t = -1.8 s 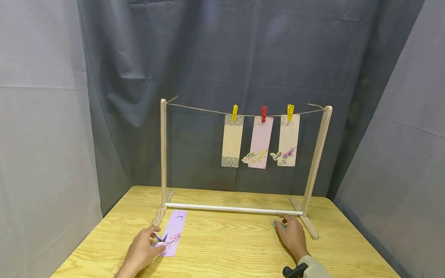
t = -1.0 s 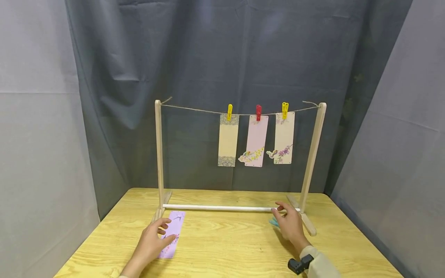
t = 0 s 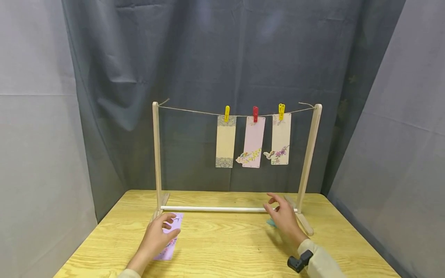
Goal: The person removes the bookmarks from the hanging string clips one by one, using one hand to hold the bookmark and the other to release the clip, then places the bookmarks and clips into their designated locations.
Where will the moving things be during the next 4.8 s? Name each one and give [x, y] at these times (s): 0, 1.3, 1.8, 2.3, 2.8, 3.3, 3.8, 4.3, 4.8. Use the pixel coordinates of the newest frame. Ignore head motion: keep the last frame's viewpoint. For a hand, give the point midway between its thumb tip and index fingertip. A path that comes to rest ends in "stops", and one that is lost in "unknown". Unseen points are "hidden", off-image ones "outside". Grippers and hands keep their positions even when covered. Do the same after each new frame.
left hand: [187, 221] [194, 209] [198, 207] [205, 201] [206, 193] [211, 184] [216, 177] [218, 171] [223, 164]
right hand: [270, 197] [267, 185] [264, 180] [260, 176] [258, 170] [254, 164] [252, 158] [251, 151] [247, 143]

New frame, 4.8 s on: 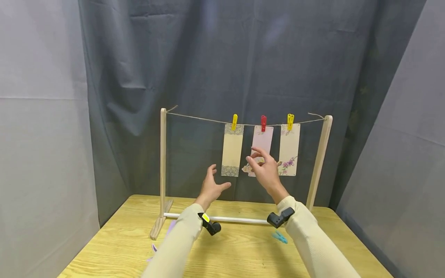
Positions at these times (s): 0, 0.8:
right hand: [254, 152] [253, 140]

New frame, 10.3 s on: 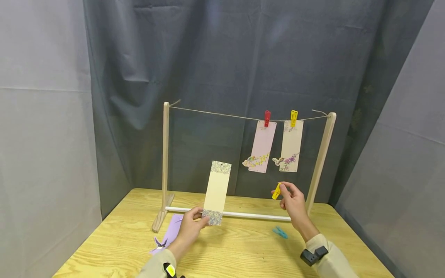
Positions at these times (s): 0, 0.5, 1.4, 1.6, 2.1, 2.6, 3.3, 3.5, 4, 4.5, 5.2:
cream bookmark with gray patterned ends: [217, 193] [213, 200] [197, 214] [192, 215] [190, 219] [186, 225] [184, 229] [184, 229] [180, 233] [178, 238] [177, 238]
yellow clothespin: [277, 192] [288, 208] [294, 223] [294, 223] [292, 228] stops
left hand: [216, 212] [212, 218] [194, 230] [190, 232] [184, 236] [179, 240] [178, 245] stops
right hand: [284, 183] [294, 197] [298, 219] [298, 220] [295, 225] stops

